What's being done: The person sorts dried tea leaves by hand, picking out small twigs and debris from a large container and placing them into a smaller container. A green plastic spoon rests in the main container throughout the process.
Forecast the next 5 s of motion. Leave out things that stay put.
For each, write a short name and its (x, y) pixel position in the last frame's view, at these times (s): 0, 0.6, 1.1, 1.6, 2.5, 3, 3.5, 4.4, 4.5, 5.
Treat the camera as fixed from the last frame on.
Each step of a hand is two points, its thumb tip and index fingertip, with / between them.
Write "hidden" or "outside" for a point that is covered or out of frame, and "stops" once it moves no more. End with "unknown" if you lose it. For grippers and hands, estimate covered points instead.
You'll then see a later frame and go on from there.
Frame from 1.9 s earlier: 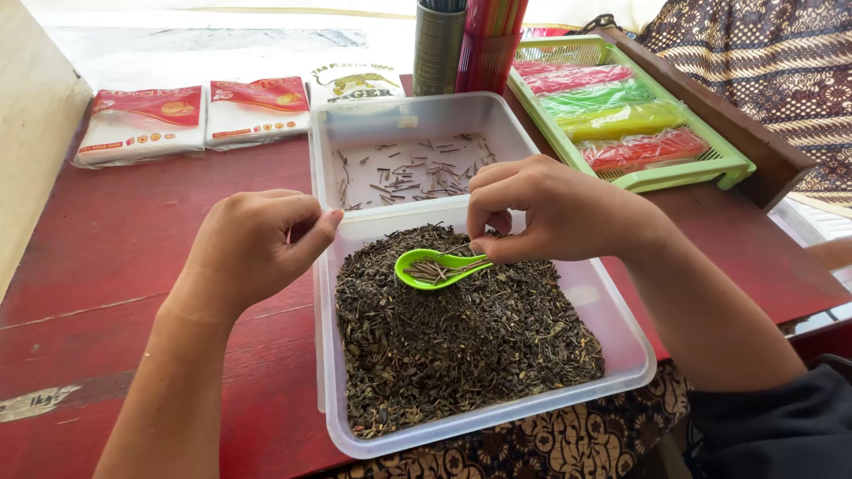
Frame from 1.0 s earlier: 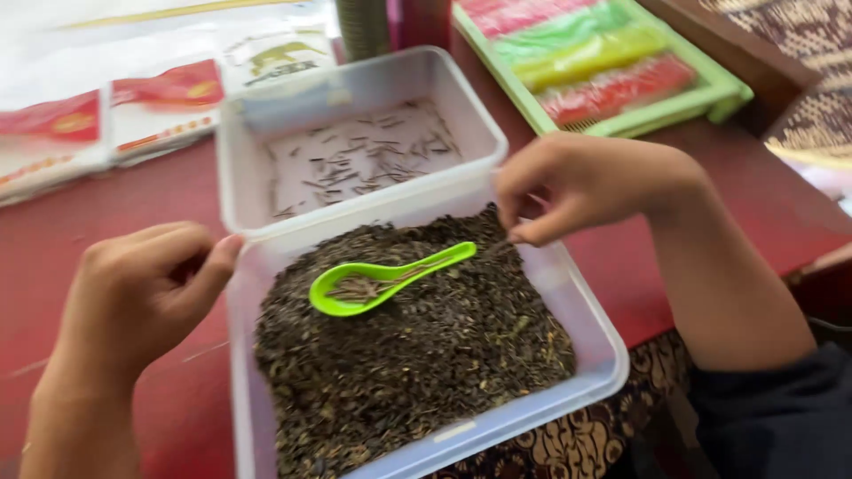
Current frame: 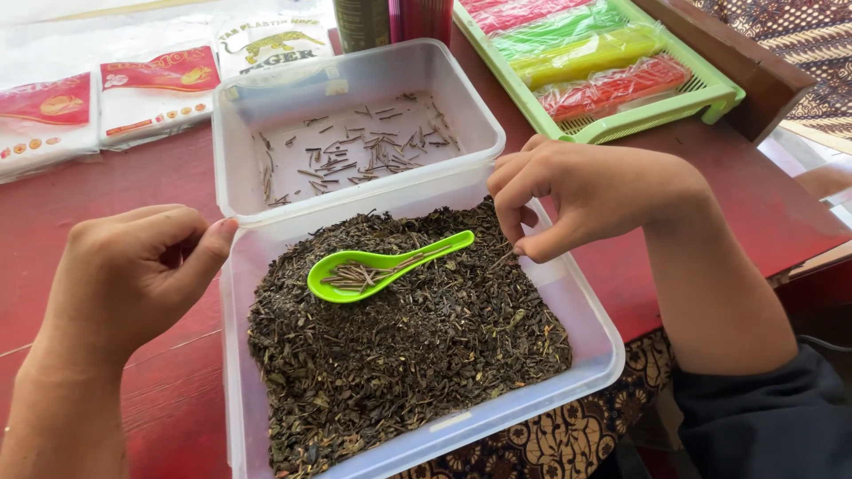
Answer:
thin dark forked twig: (506, 261) hidden hidden hidden (456, 155) (448, 195) (442, 203) (445, 208) (446, 210) (472, 189)
left hand: (226, 224)/(179, 275) (224, 225)/(180, 273) (227, 225)/(181, 275) (228, 226)/(180, 278) (236, 229)/(192, 275) (236, 232)/(191, 279) stops
right hand: (522, 250)/(531, 250) (487, 235)/(500, 238) (487, 255)/(499, 253) (482, 258)/(498, 256) (484, 154)/(489, 148) (480, 188)/(487, 186) (472, 195)/(479, 191) (472, 198)/(483, 194) (472, 198)/(483, 194) (499, 197)/(517, 193)

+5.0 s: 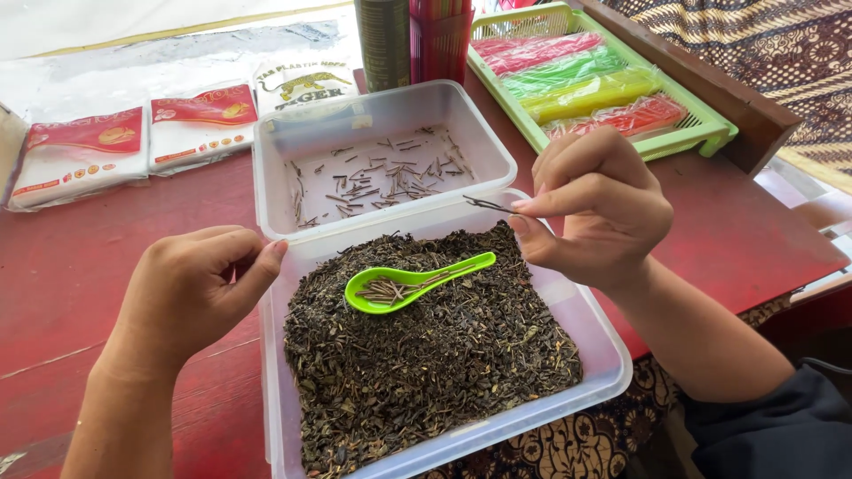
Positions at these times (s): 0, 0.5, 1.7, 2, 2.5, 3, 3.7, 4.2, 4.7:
thin dark forked twig: (489, 205) (545, 178) (555, 182) (553, 173) (507, 123) (493, 244) (521, 258) (444, 372) (444, 368)
right hand: (511, 212)/(527, 209) (560, 190)/(577, 201) (570, 193)/(582, 195) (575, 191)/(584, 191) (536, 129)/(542, 141) (506, 240)/(511, 244) (548, 242)/(550, 251) (461, 354)/(480, 357) (456, 352)/(477, 353)

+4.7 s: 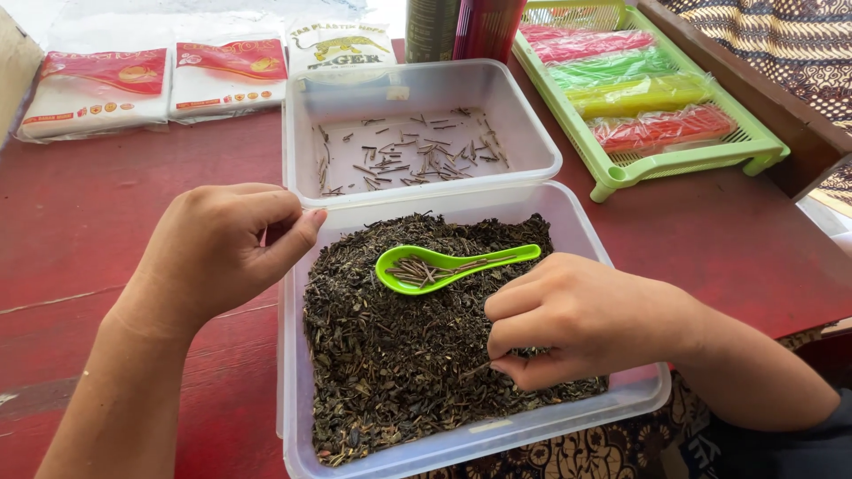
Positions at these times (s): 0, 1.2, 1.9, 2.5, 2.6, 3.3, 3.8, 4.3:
thin dark forked twig: (475, 370) (455, 383) hidden hidden hidden hidden (469, 370) (587, 267)
right hand: (490, 354)/(513, 359) (467, 374)/(515, 367) (463, 380)/(501, 373) (466, 380)/(506, 371) (469, 380)/(515, 367) (465, 384)/(517, 373) (486, 371)/(534, 361) (612, 260)/(626, 242)

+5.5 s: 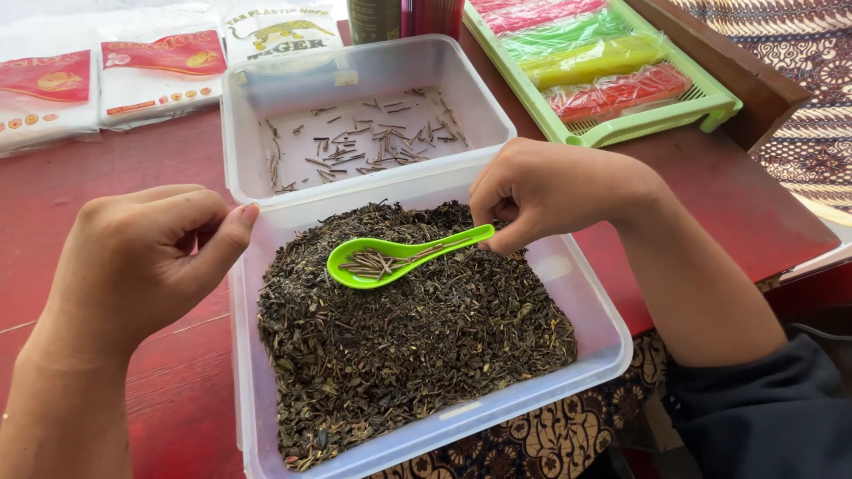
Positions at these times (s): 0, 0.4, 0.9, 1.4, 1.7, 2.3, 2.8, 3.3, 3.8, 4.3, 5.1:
thin dark forked twig: hidden hidden hidden hidden hidden hidden (463, 218) (428, 201) (388, 233) (387, 247) (400, 263)
right hand: (495, 241)/(524, 222) (497, 240)/(521, 219) (492, 238)/(513, 233) (501, 230)/(505, 237) (486, 246)/(515, 225) (479, 251)/(511, 238) (482, 210)/(493, 214) (450, 193)/(463, 195) (406, 227)/(424, 230) (410, 232)/(430, 243) (415, 257)/(429, 262)

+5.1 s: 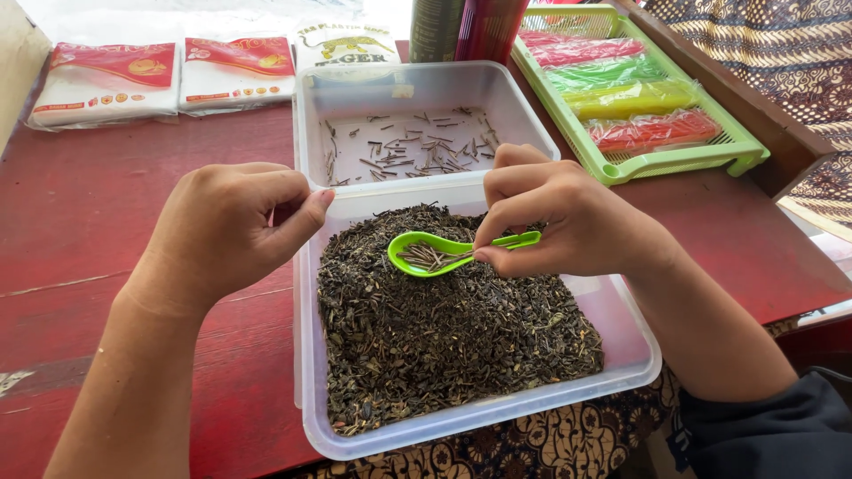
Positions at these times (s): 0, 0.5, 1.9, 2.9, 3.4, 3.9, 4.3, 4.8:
thin dark forked twig: (457, 257) (573, 317) hidden hidden hidden hidden hidden (517, 206)
left hand: (320, 194)/(268, 228) (324, 197)/(267, 229) (322, 200)/(285, 236) stops
right hand: (471, 252)/(483, 258) (585, 296)/(601, 305) (527, 247)/(534, 250) (531, 247)/(544, 251) (515, 267)/(558, 239) (513, 268)/(555, 239) (533, 248)/(539, 253) (532, 204)/(534, 207)

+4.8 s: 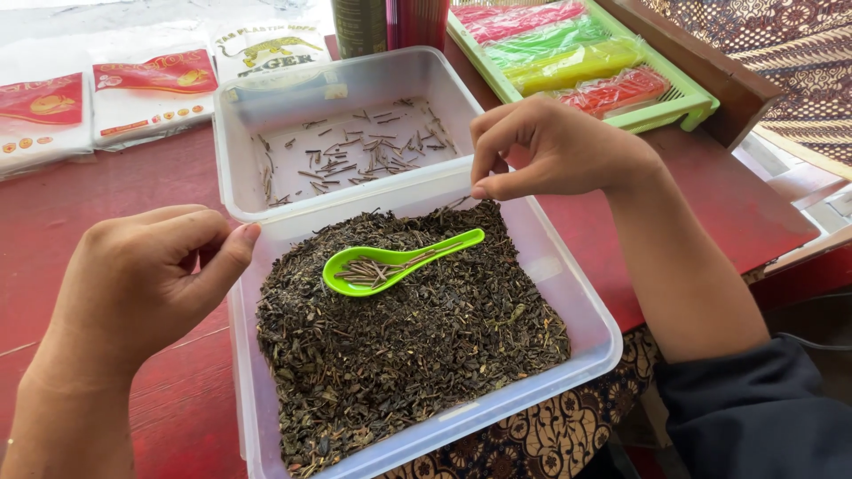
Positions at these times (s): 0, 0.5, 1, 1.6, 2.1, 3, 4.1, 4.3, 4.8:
thin dark forked twig: (459, 201) (398, 237) (429, 180) hidden hidden hidden hidden hidden hidden
right hand: (473, 196)/(476, 199) (419, 230)/(429, 231) (450, 171)/(460, 177) (477, 204)/(490, 211) (481, 227)/(501, 231) (492, 317)/(512, 314) (483, 313)/(497, 312) (483, 309)/(502, 314) (480, 320)/(504, 315)

